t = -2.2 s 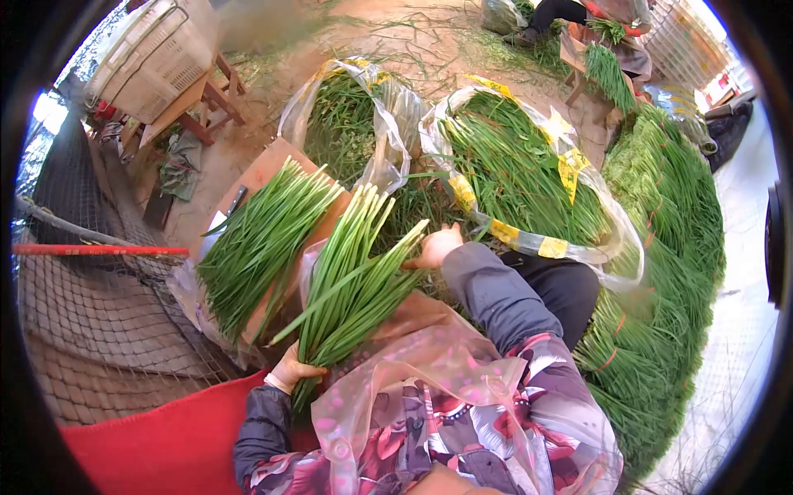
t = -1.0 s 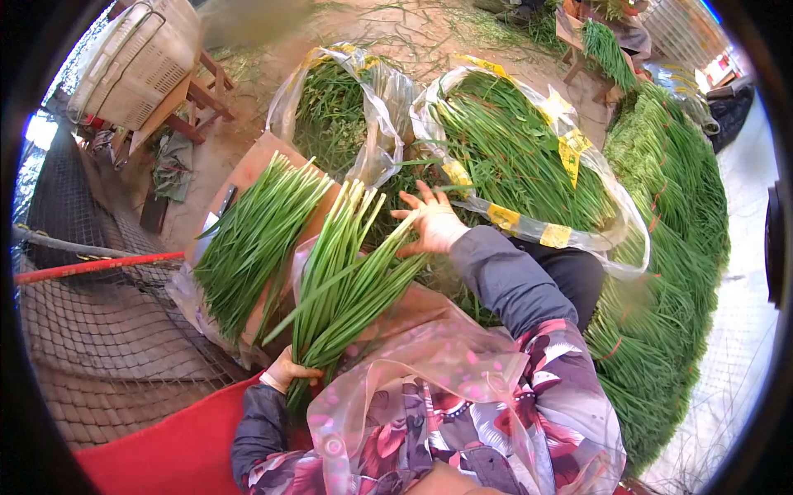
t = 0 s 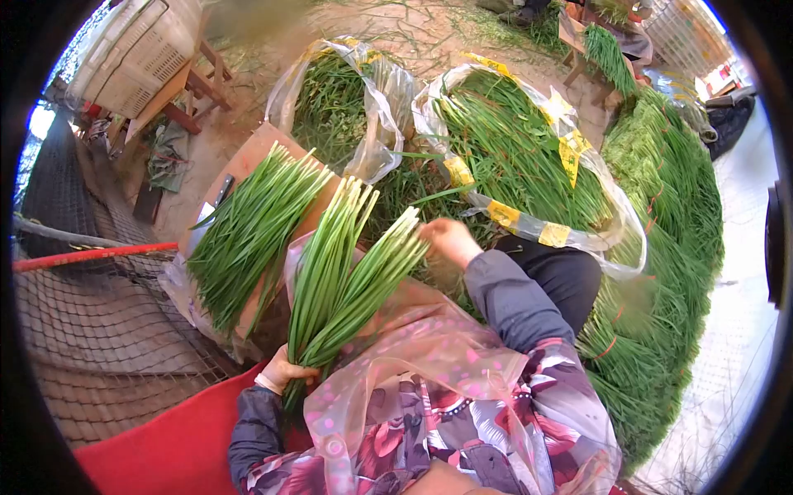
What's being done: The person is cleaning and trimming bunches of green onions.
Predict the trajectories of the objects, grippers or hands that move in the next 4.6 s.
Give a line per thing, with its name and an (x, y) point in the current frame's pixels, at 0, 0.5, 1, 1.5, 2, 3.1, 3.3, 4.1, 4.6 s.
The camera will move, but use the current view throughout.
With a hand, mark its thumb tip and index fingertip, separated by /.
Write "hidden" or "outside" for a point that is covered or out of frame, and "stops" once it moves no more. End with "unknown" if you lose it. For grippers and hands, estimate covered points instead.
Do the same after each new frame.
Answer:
bunch of cleaned green onions: (347, 282) (342, 285) (339, 306) (350, 306) (356, 293) (340, 284) stops
left hand: (318, 374)/(320, 354) (311, 368)/(302, 340) (284, 366)/(281, 330) (299, 370)/(290, 334) (336, 379)/(317, 336) (289, 362)/(274, 329) (288, 365)/(273, 330) stops
right hand: (443, 221)/(438, 217) (468, 168)/(470, 183) (393, 259)/(397, 240) (478, 283)/(481, 258) (399, 253)/(383, 245) (421, 222)/(428, 212) (396, 240)/(404, 235) (486, 220)/(487, 227) (398, 279)/(406, 296)

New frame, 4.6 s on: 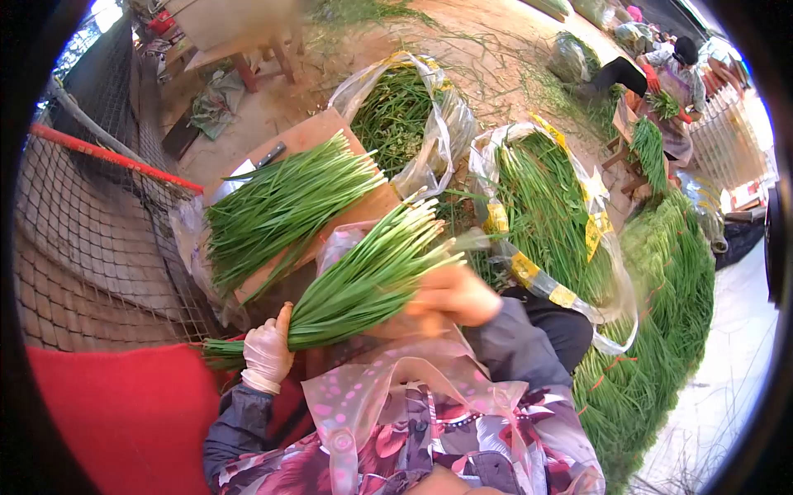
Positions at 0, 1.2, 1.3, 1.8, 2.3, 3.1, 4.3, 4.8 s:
bunch of cleaned green onions: (363, 282) (369, 297) (368, 286) (368, 280) (367, 269) (410, 310) (477, 305) (466, 308)
left hand: (287, 347)/(287, 302) (286, 332)/(290, 300) (293, 338)/(289, 305) (297, 340)/(292, 304) (322, 393)/(339, 354) (336, 402)/(340, 375) (462, 348)/(480, 327) (450, 340)/(471, 323)
right hand: (455, 290)/(452, 307) (457, 210)/(457, 212) (507, 240)/(503, 239) (444, 247)/(450, 240) (421, 297)/(392, 289) (501, 267)/(448, 223) (512, 230)/(505, 206) (502, 296)/(479, 275)

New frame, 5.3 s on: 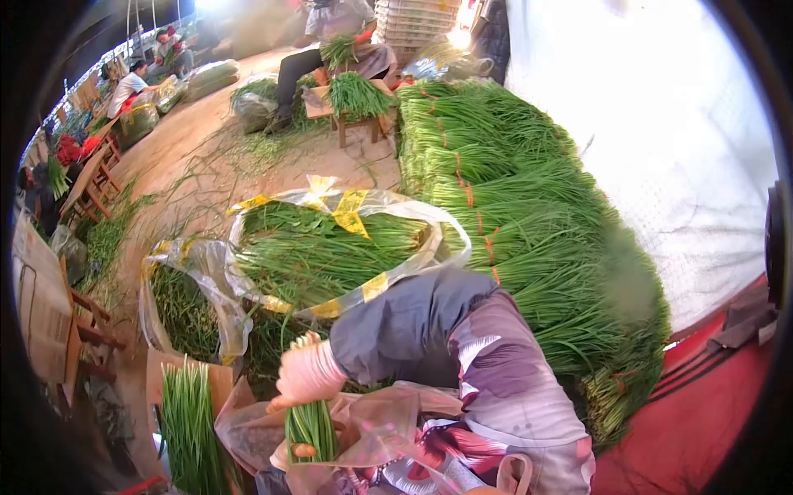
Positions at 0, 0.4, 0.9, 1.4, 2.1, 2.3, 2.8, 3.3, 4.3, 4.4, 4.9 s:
bunch of cleaned green onions: (310, 421) (258, 359) (402, 158) (543, 154) (496, 203) (458, 213) (431, 245) (495, 187) (501, 238) stops
bunch of untrimmed green onions: hidden hidden hidden hidden hidden hidden hidden hidden (276, 259) (272, 261) (288, 231)
left hand: (300, 439)/(319, 414) (214, 436)/(242, 434) (285, 426)/(290, 409) (310, 408)/(314, 396) (373, 236)/(379, 230) (389, 211)/(373, 207) (341, 234)/(349, 229) (266, 258)/(276, 249) (270, 304)/(253, 301) (268, 309)/(250, 303) (225, 310)/(198, 299)
right hand: (315, 400)/(279, 405) (334, 275)/(304, 235) (429, 206)/(428, 208) (498, 234)/(490, 230) (519, 331)/(491, 300) (500, 343)/(470, 311) (482, 352)/(454, 323) (538, 256)/(514, 232) (286, 273)/(283, 224) (288, 281)/(279, 232) (305, 248)/(309, 228)

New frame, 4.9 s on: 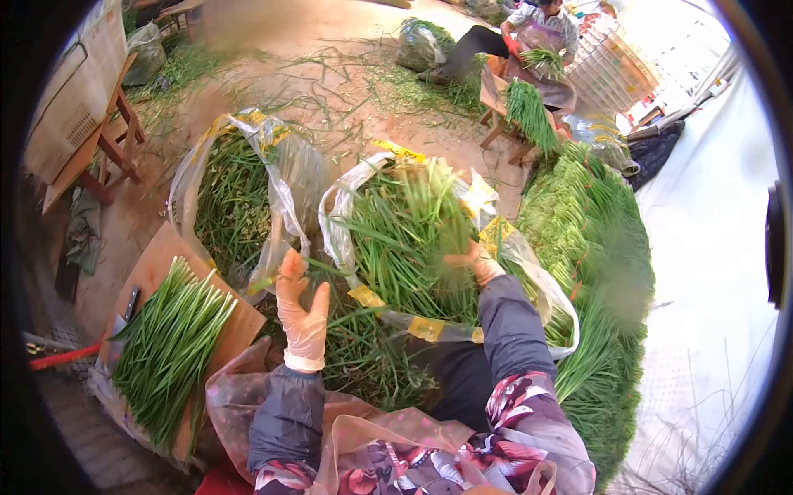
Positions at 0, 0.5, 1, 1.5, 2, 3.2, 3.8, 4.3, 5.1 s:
bunch of untrimmed green onions: (436, 229) (445, 247) (372, 327) (326, 464) (397, 439) (388, 440) (339, 397) (324, 400) (274, 461)
left hand: (326, 288)/(297, 253) (448, 267)/(418, 204) (248, 333)/(261, 249) (234, 414)/(271, 360) (359, 398)/(377, 403) (350, 405)/(366, 407) (355, 403)/(368, 403) (342, 437)/(342, 418) outside/(262, 493)
right hand: (446, 263)/(452, 236) (442, 304)/(442, 255) (488, 295)/(504, 236) (353, 478)/(305, 432) (370, 413)/(364, 427) (392, 430)/(382, 430) (346, 433)/(350, 418) (347, 435)/(354, 387) (310, 378)/(304, 361)

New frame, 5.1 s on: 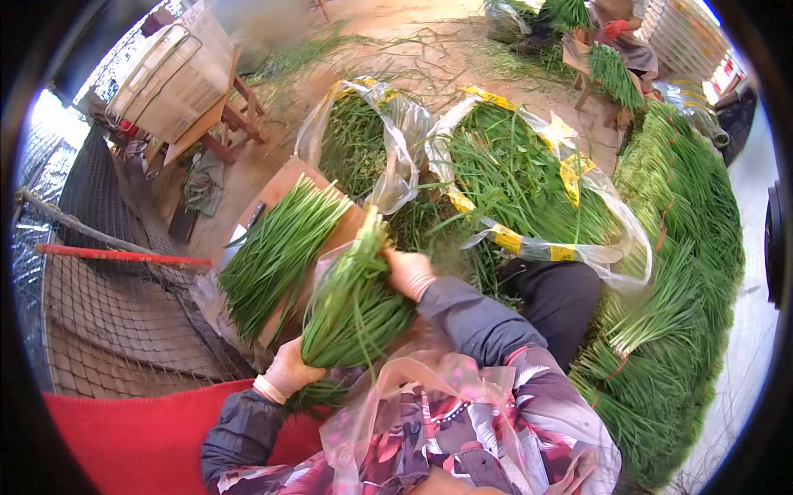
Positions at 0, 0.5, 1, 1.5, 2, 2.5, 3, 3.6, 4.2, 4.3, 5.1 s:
bunch of untrimmed green onions: (351, 303) (350, 308) (355, 315) (350, 314) (360, 285) (406, 246) (407, 251) (385, 287) (355, 276) (359, 272) (363, 273)
left hand: (325, 369)/(326, 343) (300, 377)/(303, 346) (300, 371)/(297, 340) (299, 376)/(298, 343) (339, 362)/(336, 329) (392, 327)/(393, 285) (425, 340)/(390, 291) (342, 362)/(337, 337) (329, 342)/(314, 319) stops
right hand: (406, 258)/(404, 244) (399, 290)/(408, 253) (438, 265)/(436, 232) (423, 234)/(422, 231) (427, 322)/(419, 320) (435, 250)/(397, 249) (423, 258)/(391, 262) (466, 182)/(454, 184) (382, 252)/(383, 244) (409, 224)/(405, 221) (428, 244)/(429, 240)

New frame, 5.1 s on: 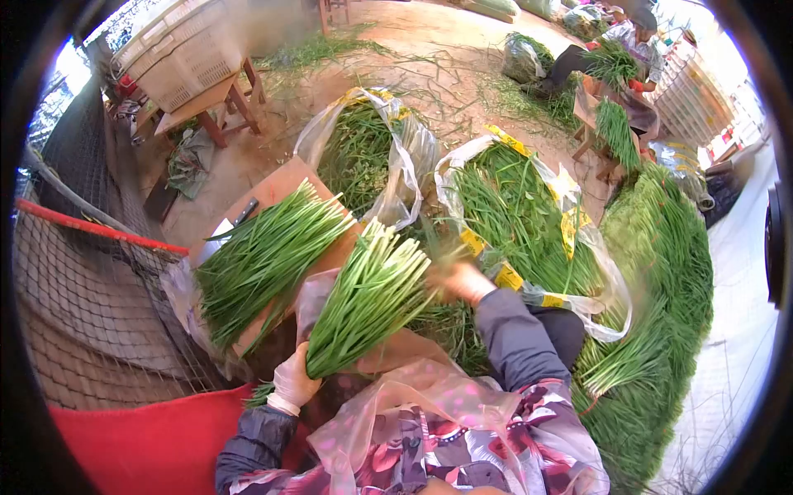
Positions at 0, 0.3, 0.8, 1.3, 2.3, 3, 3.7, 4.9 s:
bunch of untrimmed green onions: (363, 301) (369, 315) (375, 313) (371, 324) (360, 328) (361, 329) (363, 321) (361, 321)
left hand: (321, 370)/(311, 343) (312, 376)/(312, 342) (309, 365)/(318, 335) (307, 363)/(323, 332) (296, 377)/(308, 340) (303, 379)/(303, 333) (314, 377)/(303, 341) (319, 377)/(306, 340)
right hand: (432, 280)/(430, 275) (452, 237)/(448, 237) (435, 240)/(429, 241) (433, 237)/(429, 244) (476, 221)/(479, 211) (452, 204)/(449, 205) (446, 243)/(452, 241) (440, 266)/(445, 267)

